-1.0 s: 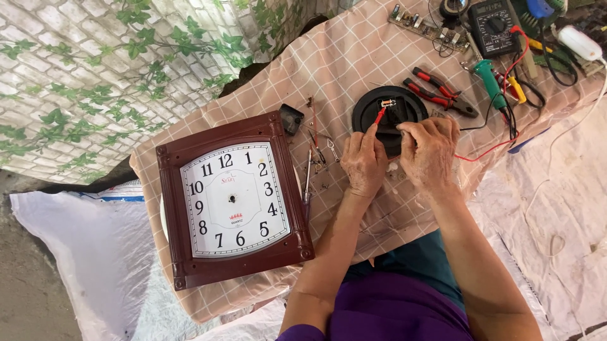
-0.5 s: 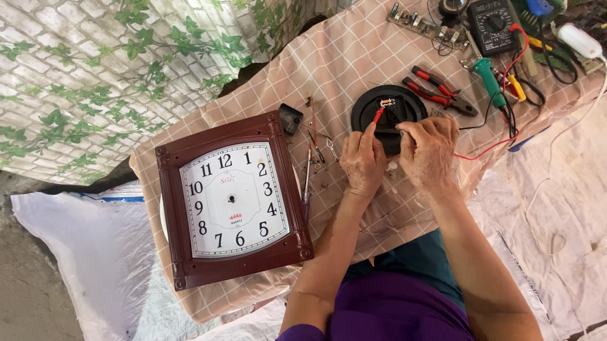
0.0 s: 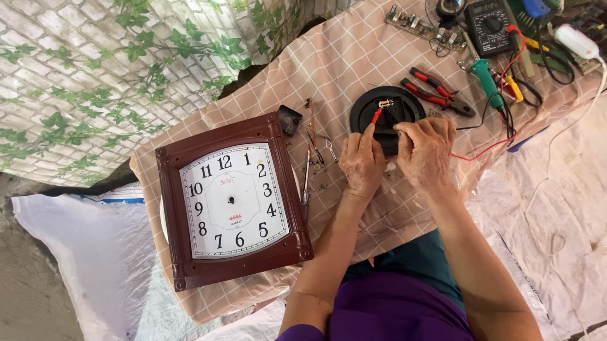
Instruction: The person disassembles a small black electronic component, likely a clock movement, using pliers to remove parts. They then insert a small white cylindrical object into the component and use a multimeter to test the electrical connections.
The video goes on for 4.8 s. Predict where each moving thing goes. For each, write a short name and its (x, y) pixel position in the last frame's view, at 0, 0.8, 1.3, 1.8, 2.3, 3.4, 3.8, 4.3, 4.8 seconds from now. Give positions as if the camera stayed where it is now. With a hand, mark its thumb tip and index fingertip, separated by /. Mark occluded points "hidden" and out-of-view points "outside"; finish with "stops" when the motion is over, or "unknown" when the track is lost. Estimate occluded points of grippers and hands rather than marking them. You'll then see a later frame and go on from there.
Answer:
red multimeter probe: (377, 117) (379, 118) (380, 117) (380, 116) (378, 121) (478, 61) (456, 42) (457, 43) (453, 54)
black multimeter probe: (393, 119) (397, 120) (399, 120) (400, 118) (405, 120) hidden hidden hidden hidden
left hand: (368, 136)/(374, 126) (370, 138)/(376, 127) (373, 136)/(379, 126) (374, 135)/(379, 125) (374, 140)/(377, 128) (430, 154)/(429, 124) (376, 158)/(378, 135) stops
right hand: (403, 132)/(397, 129) (406, 132)/(402, 127) (407, 132)/(403, 129) (406, 131)/(402, 128) (411, 133)/(407, 129) (486, 77)/(493, 71) (463, 54)/(472, 47) (457, 54)/(471, 45) (497, 22)/(499, 12)

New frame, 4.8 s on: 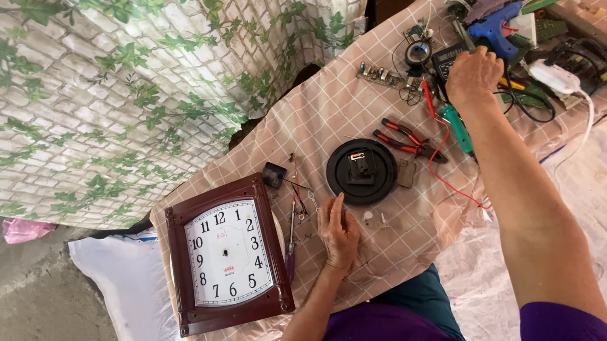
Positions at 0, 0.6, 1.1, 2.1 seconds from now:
right hand: (464, 67)/(466, 56) (458, 69)/(462, 70) (461, 63)/(469, 65) (381, 211)/(382, 195)

